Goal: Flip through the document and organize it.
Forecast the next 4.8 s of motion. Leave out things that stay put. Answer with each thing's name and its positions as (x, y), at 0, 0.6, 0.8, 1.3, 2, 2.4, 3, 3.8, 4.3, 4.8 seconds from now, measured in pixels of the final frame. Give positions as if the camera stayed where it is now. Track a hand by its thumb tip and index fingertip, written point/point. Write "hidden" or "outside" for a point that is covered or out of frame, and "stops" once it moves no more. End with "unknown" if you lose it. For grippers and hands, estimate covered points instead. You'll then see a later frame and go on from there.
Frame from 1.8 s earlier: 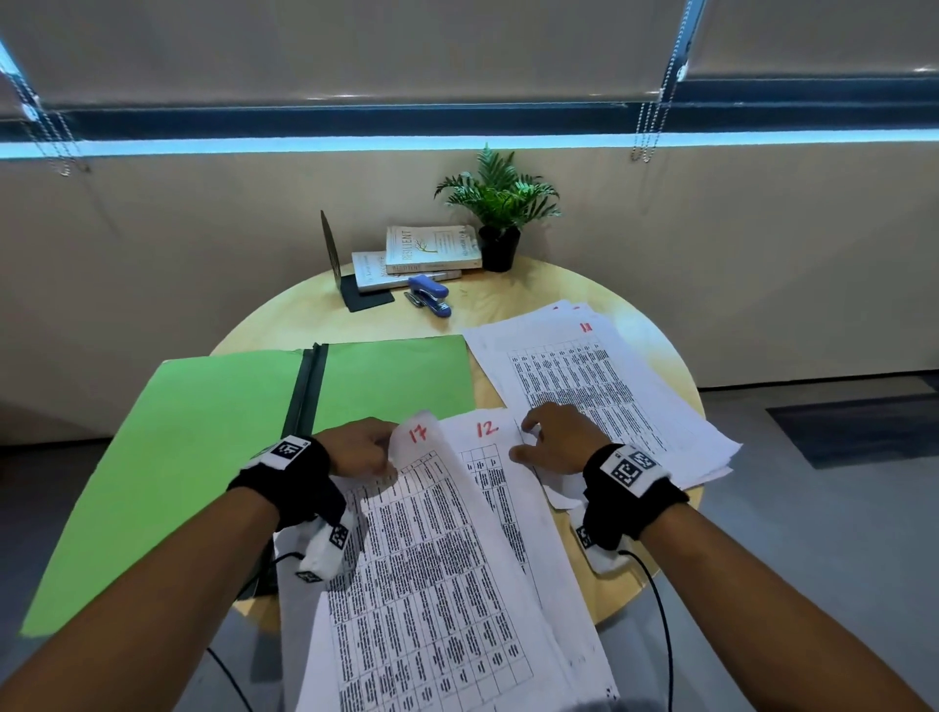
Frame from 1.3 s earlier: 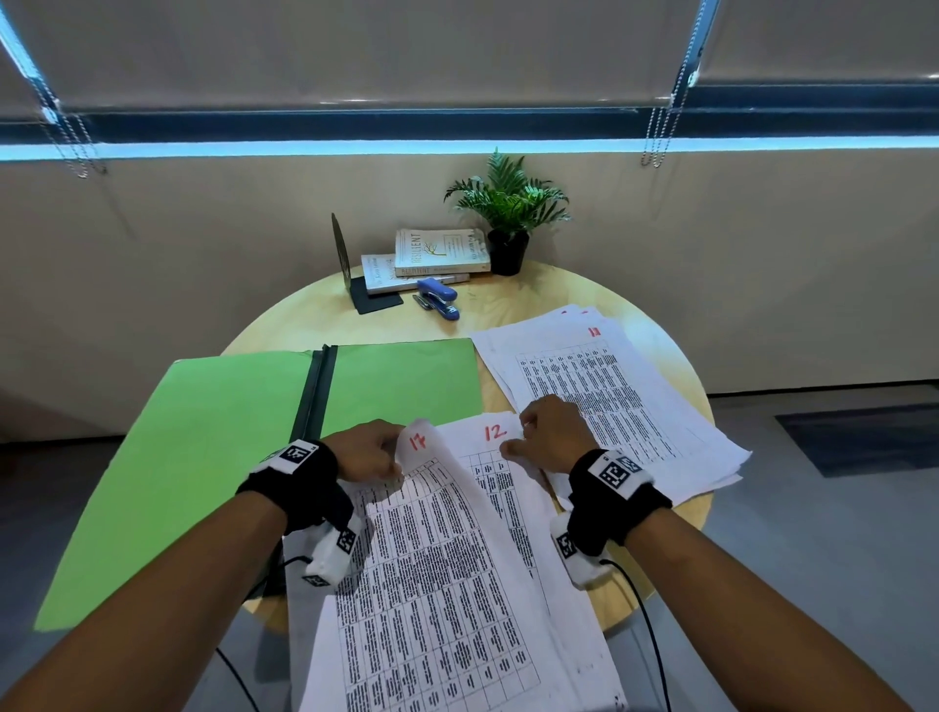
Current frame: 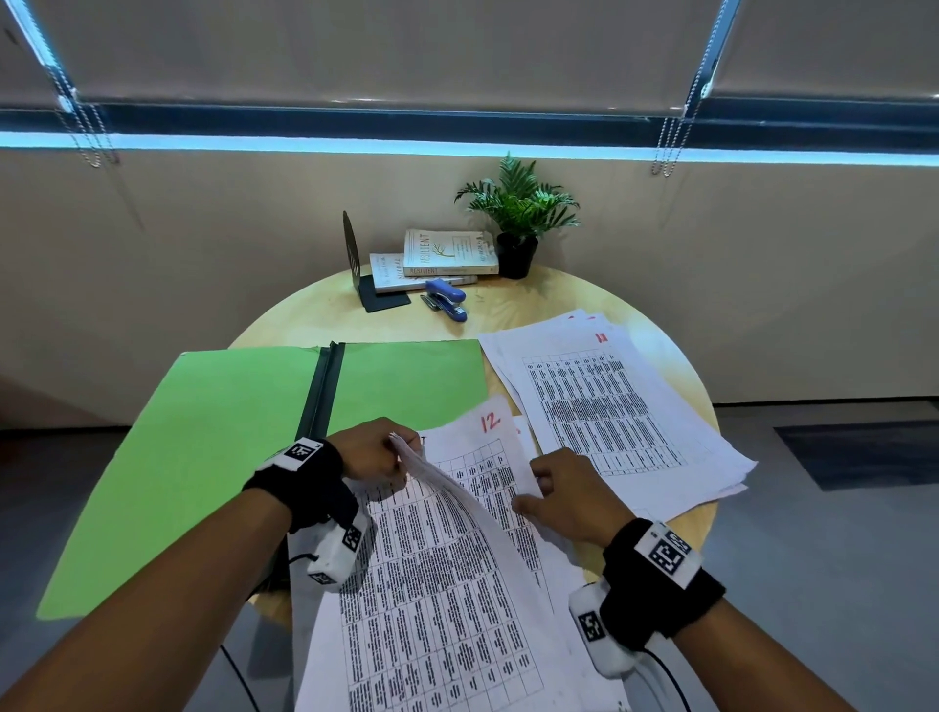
printed sheet numbered 17: (433, 580) (403, 553) (349, 547) (355, 589) stops
task list sheet numbered 12: (506, 506) (498, 539) (477, 548) (486, 573) (485, 555) (485, 556) (485, 557) (484, 557) (486, 556) (495, 533)
left hand: (388, 469)/(405, 472) (375, 438)/(406, 429) (345, 428)/(351, 421) (435, 464)/(449, 454) (436, 459)/(452, 430) (459, 467)/(475, 416) (449, 461)/(461, 442) (459, 454)/(476, 414) (454, 450)/(458, 444) (470, 410)/(454, 419)
right hand: (514, 504)/(518, 504) (489, 514)/(504, 490) (490, 514)/(501, 480) (453, 505)/(471, 490) (520, 438)/(526, 426) (529, 425)/(522, 419) (504, 458)/(510, 443) (515, 442)/(518, 434) (495, 471)/(502, 453) (541, 449)/(524, 464)

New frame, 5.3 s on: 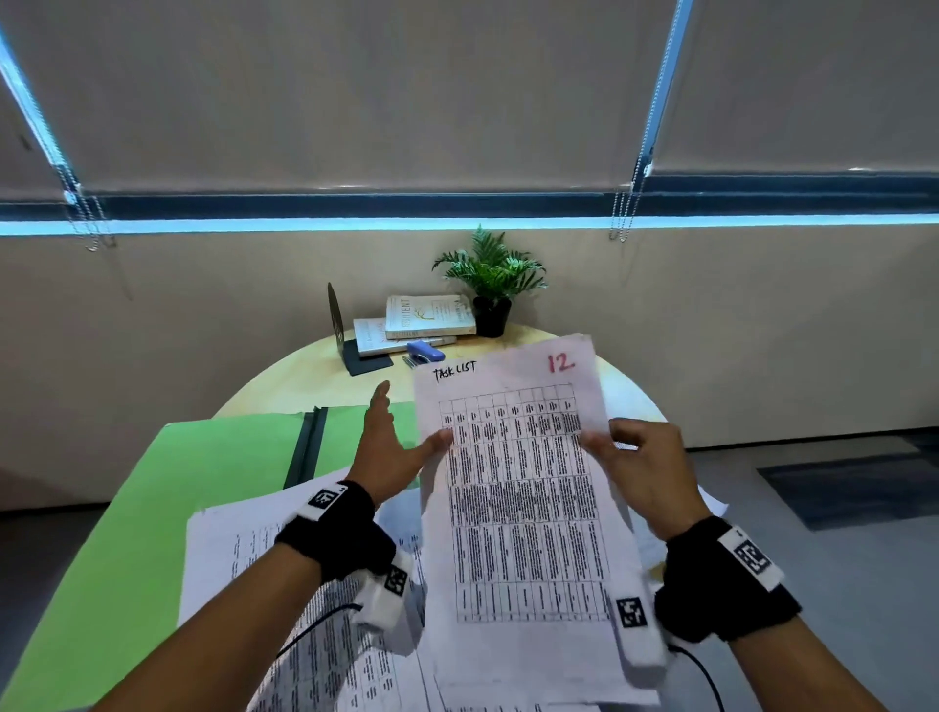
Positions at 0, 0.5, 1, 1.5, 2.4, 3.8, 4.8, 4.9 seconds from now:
task list sheet numbered 12: (521, 506) (494, 467) (477, 469) (539, 458) (600, 474) hidden hidden hidden
printed sheet numbered 13: hidden hidden (375, 436) (415, 470) (465, 437) (573, 456) hidden hidden
printed sheet numbered 14: hidden hidden hidden hidden hidden (407, 396) (568, 446) (573, 458)
left hand: (448, 429)/(399, 390) (427, 439)/(432, 441) (417, 462)/(412, 455) (371, 454)/(371, 474) (402, 429)/(407, 443) (332, 387)/(342, 410) (442, 522)/(430, 476) (446, 538)/(435, 477)
right hand: (581, 430)/(584, 447) (555, 449)/(578, 456) (544, 455)/(554, 445) (609, 432)/(605, 425) (609, 469)/(635, 451) (601, 432)/(611, 435) (639, 452)/(626, 455) (646, 459)/(633, 465)

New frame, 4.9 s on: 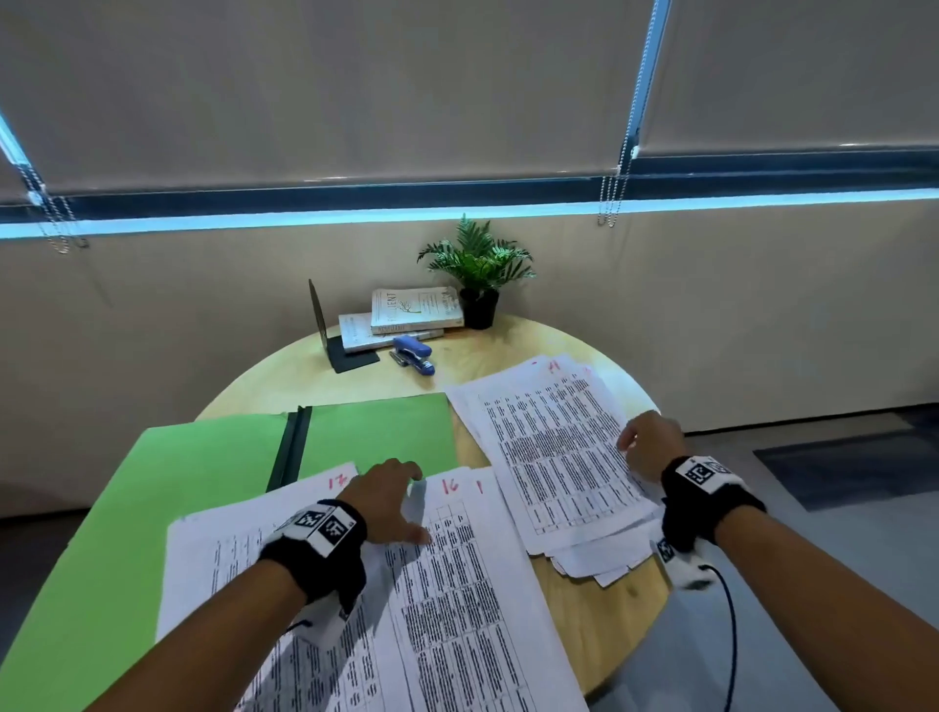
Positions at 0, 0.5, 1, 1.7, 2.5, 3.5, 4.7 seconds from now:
printed sheet numbered 16: (455, 609) (455, 609) (436, 605) (423, 627) (420, 625) (417, 639) (408, 638)
left hand: (432, 536)/(421, 473) (413, 509)/(411, 484) (406, 486)/(410, 479) (392, 509)/(405, 506) (408, 499)/(402, 482) (424, 500)/(416, 480) (402, 487)/(433, 460)
right hand: (636, 448)/(622, 455) (551, 472)/(564, 461) (504, 499)/(499, 473) (505, 504)/(497, 488) (495, 504)/(496, 476) (480, 523)/(487, 493) (490, 512)/(490, 520)

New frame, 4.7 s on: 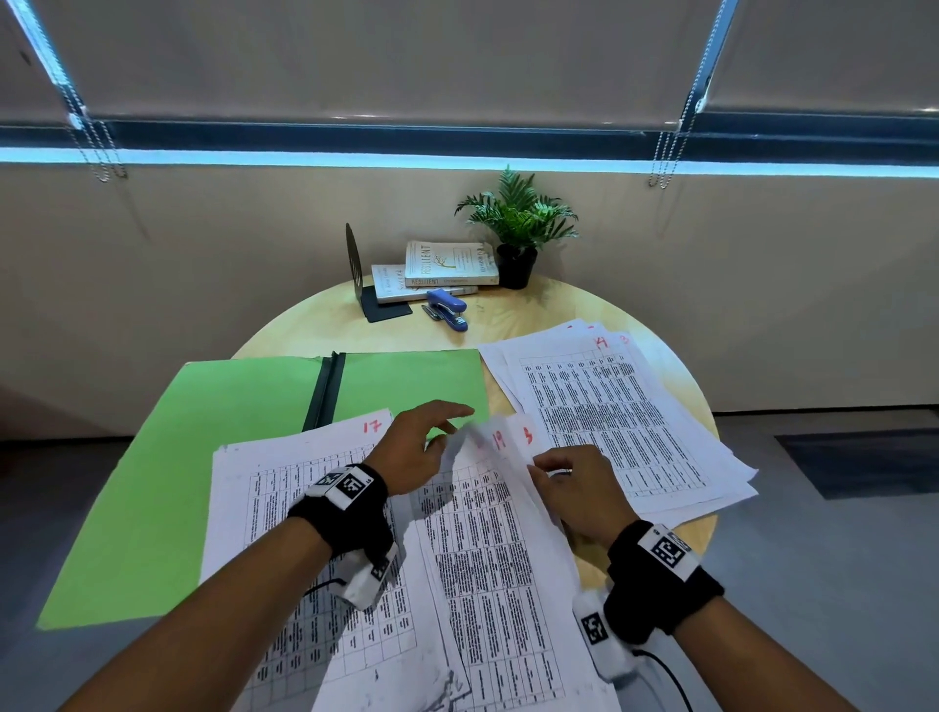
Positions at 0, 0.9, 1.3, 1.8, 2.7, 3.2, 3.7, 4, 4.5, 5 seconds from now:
printed sheet numbered 17: (349, 580) (336, 572) (328, 571) (320, 568) (313, 578) (316, 573) (343, 563) (350, 566) (357, 561) (349, 564)
printed sheet numbered 15: hidden hidden hidden (371, 445) (364, 452) (361, 464) (418, 478) (522, 450) (595, 433) (600, 435)
printed sheet numbered 16: (491, 565) (433, 600) stops
left hand: (438, 436)/(470, 412) (354, 483)/(338, 422) (345, 478)/(322, 430) (349, 439)/(317, 442) (340, 429)/(333, 443) (342, 429)/(326, 452) (330, 444)/(345, 447) (339, 454)/(352, 456) (330, 463)/(350, 460) (332, 467)/(352, 459)
right hand: (527, 467)/(527, 474) (409, 460)/(410, 435) (407, 482)/(403, 463) (387, 493)/(380, 472) (351, 468)/(388, 461) (389, 496)/(388, 475) (440, 453)/(426, 455) (595, 393)/(577, 389) (640, 420)/(639, 415) (591, 409)/(588, 393)

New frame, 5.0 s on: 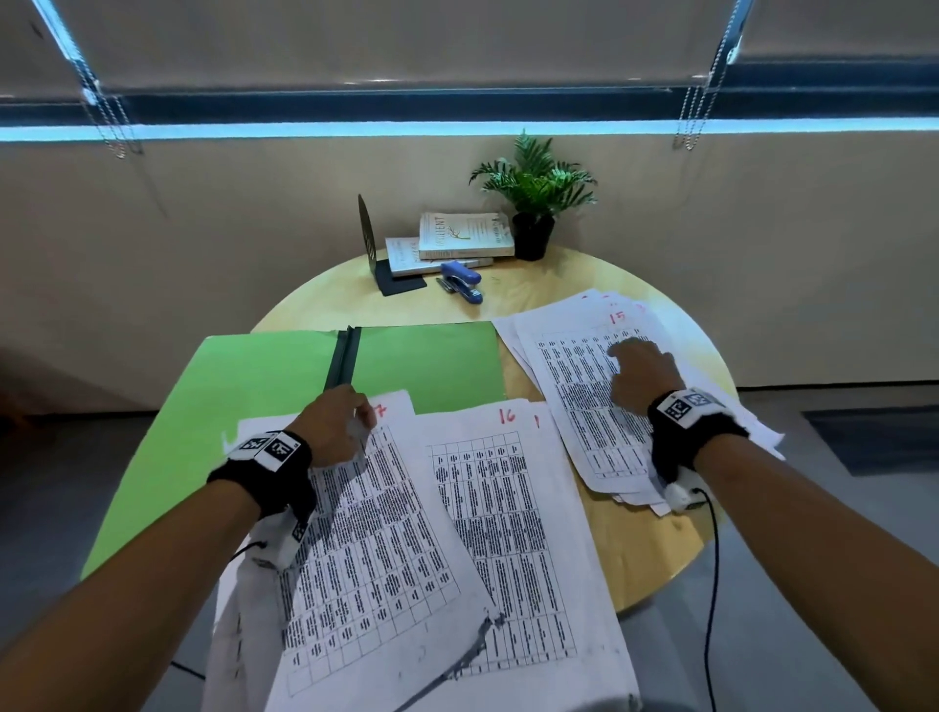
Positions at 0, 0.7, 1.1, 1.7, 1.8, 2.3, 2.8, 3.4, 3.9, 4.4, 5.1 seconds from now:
printed sheet numbered 17: (367, 529) (364, 530) (370, 526) (366, 520) (371, 515) (363, 511) (573, 389) (613, 376) (636, 367) (627, 384) (627, 384)
printed sheet numbered 16: (506, 540) (506, 539) (527, 495) (627, 399) (631, 397) (631, 397) (631, 397) hidden hidden hidden hidden
stack of printed sheets with page 18 on top: hidden hidden hidden hidden hidden hidden (380, 488) (380, 488) (380, 488) (380, 488) (352, 546)
left hand: (349, 437)/(368, 429) (349, 437)/(364, 431) (347, 440)/(366, 430) (346, 443)/(367, 433) (347, 442)/(367, 431) (363, 393)/(383, 400) (447, 409)/(454, 386) (548, 449)/(562, 407) (540, 420)/(554, 390) (537, 441)/(545, 401) (382, 405)/(392, 369)
right hand: (608, 380)/(605, 364) (506, 428)/(523, 402) (564, 415)/(567, 388) (656, 352)/(659, 323) (618, 369)/(620, 355) (459, 407)/(468, 391) (626, 340)/(626, 331) (635, 365)/(651, 304) (689, 333)/(663, 305) (609, 384)/(601, 355) (462, 467)/(455, 428)

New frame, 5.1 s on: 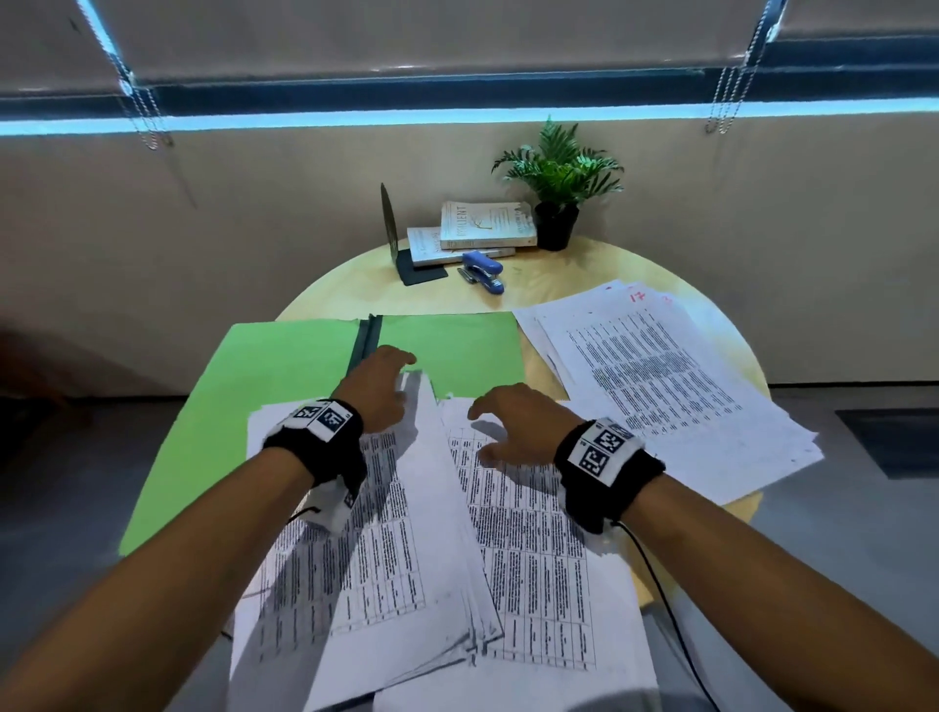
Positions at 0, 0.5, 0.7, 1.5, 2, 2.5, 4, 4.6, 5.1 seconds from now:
stack of printed sheets with page 18 on top: (374, 529) (359, 536) (357, 536) (358, 526) (353, 511) (347, 507) (328, 523) (337, 526) (337, 526)
left hand: (402, 393)/(413, 358) (380, 426)/(366, 388) (381, 426)/(370, 389) (381, 430)/(385, 393) (352, 392)/(379, 381) (371, 372)/(382, 369) (386, 410)/(381, 400) (388, 416)/(409, 363) (442, 453)/(465, 396)
right hand: (481, 457)/(474, 417) (475, 477)/(471, 427) (495, 491)/(498, 422) (526, 483)/(543, 409) (507, 463)/(516, 393) (442, 421)/(455, 382) (403, 424)/(445, 410) (528, 457)/(531, 405) (554, 468)/(552, 400)

